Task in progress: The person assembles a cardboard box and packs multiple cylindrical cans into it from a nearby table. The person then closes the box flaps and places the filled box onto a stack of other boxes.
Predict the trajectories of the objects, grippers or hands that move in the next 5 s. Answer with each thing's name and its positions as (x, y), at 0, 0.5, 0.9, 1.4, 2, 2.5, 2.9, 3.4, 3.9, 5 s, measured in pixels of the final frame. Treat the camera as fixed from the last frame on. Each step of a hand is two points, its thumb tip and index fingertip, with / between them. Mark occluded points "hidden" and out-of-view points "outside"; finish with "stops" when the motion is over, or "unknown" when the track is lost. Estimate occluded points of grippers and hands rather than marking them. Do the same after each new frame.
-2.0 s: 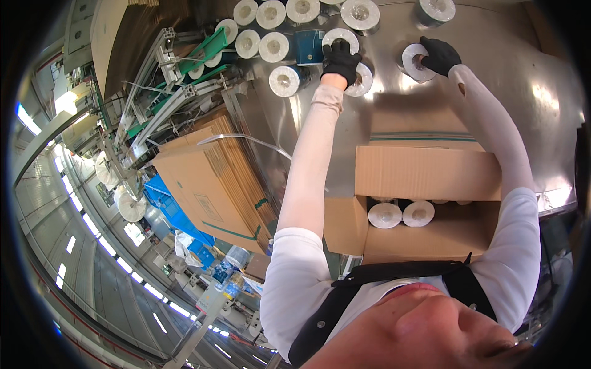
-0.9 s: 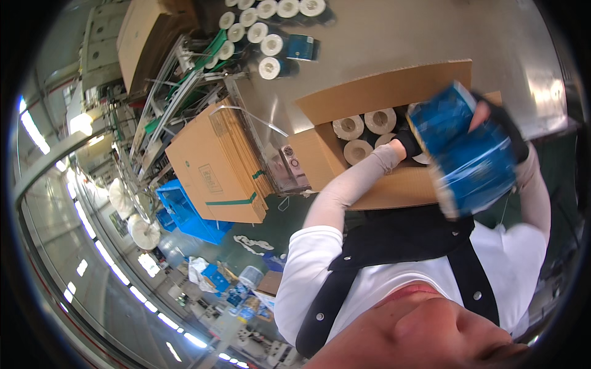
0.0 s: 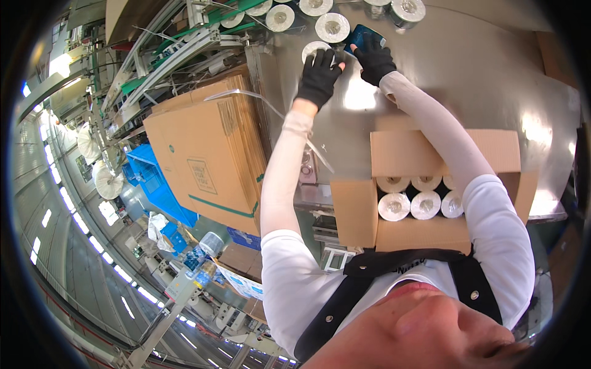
pair of blue-wrapped white rolls: (321, 51) (328, 46) (336, 119) (372, 219) (383, 186) (385, 204) stops
pair of blue-wrapped white rolls: (367, 40) (412, 28) (420, 32) (516, 104) (421, 185) (426, 202) stops
pair of blue-wrapped white rolls: hidden hidden hidden hidden (299, 28) (299, 28) (306, 18) (318, 33) (379, 108) (454, 249)
pair of blue-wrapped white rolls: hidden hidden (374, 8) (374, 8) (374, 8) (374, 8) (381, 8) (417, 61) (547, 93) (466, 140)
left hand: (332, 75)/(344, 64) (337, 48)/(336, 37) (343, 113)/(335, 100) (360, 230)/(365, 229) (389, 194)/(399, 181) (325, 85)/(321, 73) (326, 25)/(328, 14) (327, 38)/(322, 25) (352, 118)/(336, 99) (329, 208)/(303, 205)
right hand: (366, 67)/(355, 47) (411, 40)/(404, 24) (429, 24)/(427, 14) (542, 130)/(539, 112) (419, 203)/(406, 195) (410, 78)/(407, 62) (370, 16)/(375, 0) (419, 69)/(407, 58) (569, 137)/(572, 115) (514, 160)/(522, 146)

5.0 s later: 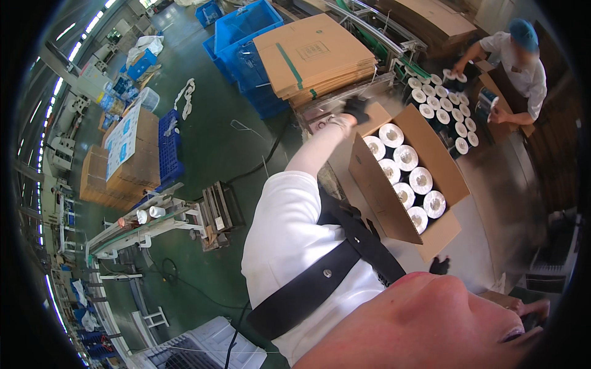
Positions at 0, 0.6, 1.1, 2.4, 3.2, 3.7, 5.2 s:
brown cardboard box: (402, 180) (422, 176) (428, 182) (456, 204) stops
brown cardboard box with green stripe: (312, 54) (312, 54) (312, 54) (339, 57) (338, 57) (361, 83) (397, 171)
left hand: (377, 120)/(371, 107) (394, 167)/(394, 161) (398, 129)/(395, 129) (331, 102)/(324, 87) (318, 92)/(320, 84) (388, 136)/(391, 131) (379, 102)/(374, 88)
right hand: (439, 255)/(449, 255) (439, 205)/(453, 195) (454, 221)/(449, 221) (381, 197)/(392, 193) (355, 160)/(364, 156) (397, 144)/(418, 141) (447, 274)/(460, 285)

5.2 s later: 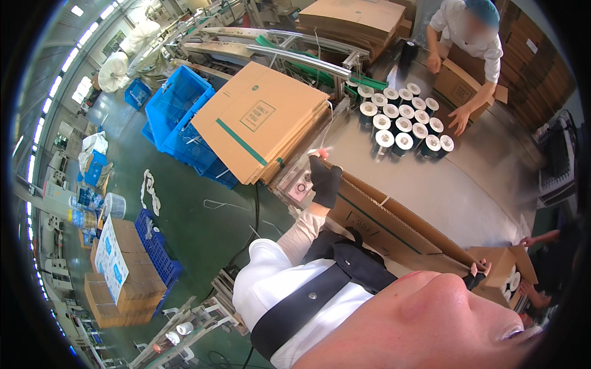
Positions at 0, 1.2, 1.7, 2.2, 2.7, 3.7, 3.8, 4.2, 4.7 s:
brown cardboard box with green stripe: (392, 226) (413, 207) (402, 215) (413, 218) stops
left hand: (339, 166)/(325, 151) (389, 202)/(390, 173) (385, 183)/(381, 153) (387, 194)/(389, 178) (388, 188)/(391, 173) (388, 186)/(391, 172) (388, 186)/(390, 172) stops
right hand: (475, 267)/(490, 265) (461, 222)/(463, 221) (449, 247)/(463, 236) (467, 234)/(473, 229) stops

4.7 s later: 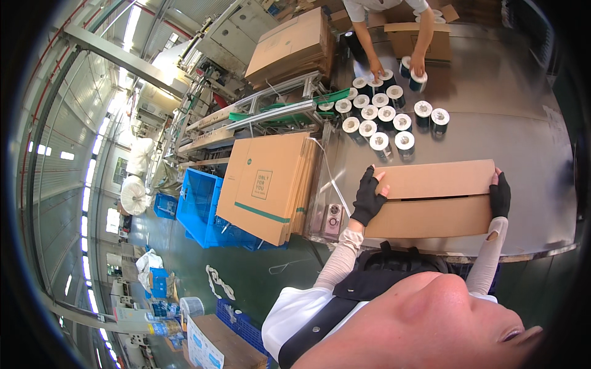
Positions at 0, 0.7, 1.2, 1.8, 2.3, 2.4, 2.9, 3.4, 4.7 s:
brown cardboard box with green stripe: (431, 198) (432, 198) (430, 196) (431, 197) (432, 197) (431, 197) (385, 203) (428, 206) (410, 203)
left hand: (387, 189)/(382, 173) (396, 200)/(382, 172) (393, 199)/(379, 170) (396, 200)/(382, 171) (395, 198)/(383, 173) (390, 196)/(381, 175) (316, 190)/(314, 182) (350, 207)/(364, 206) (348, 196)/(345, 190)
right hand: (496, 173)/(496, 166) (496, 172)/(496, 167) (494, 171)/(494, 166) (495, 172)/(496, 167) (487, 173)/(492, 165) (486, 172)/(489, 163) (452, 211)/(448, 214) (495, 210)/(494, 197) (370, 217)/(369, 207)

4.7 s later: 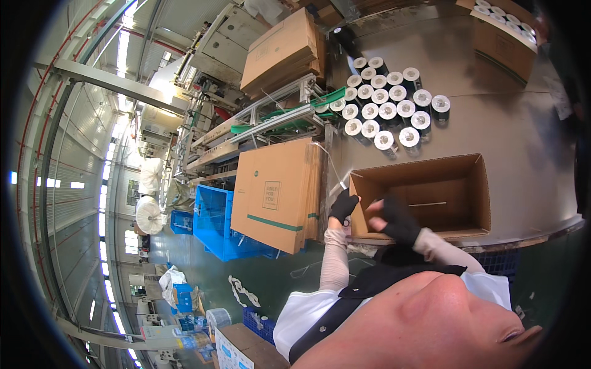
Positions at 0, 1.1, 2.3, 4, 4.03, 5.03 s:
brown cardboard box with green stripe: (420, 198) (425, 208) (438, 207) (434, 202) (434, 201) (445, 176)
left hand: (357, 198)/(353, 192) (366, 170)/(363, 164) (395, 216)/(386, 191) (386, 216)/(377, 193) (386, 216)/(377, 193) unknown
right hand: (379, 222)/(377, 211) (495, 190)/(492, 198) (457, 200)/(454, 180) (451, 182)/(450, 178) (451, 182)/(450, 178) (444, 193)/(441, 182)

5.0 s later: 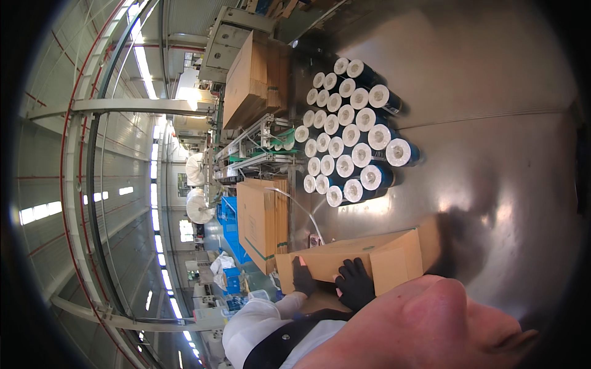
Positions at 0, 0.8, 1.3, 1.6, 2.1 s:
brown cardboard box with green stripe: (356, 268) (341, 279) (340, 279) (340, 278) (338, 287)
right hand: (341, 288)/(339, 278) (365, 278)/(352, 259) (375, 286)/(364, 263) (375, 286)/(369, 264) (371, 296)/(365, 273)

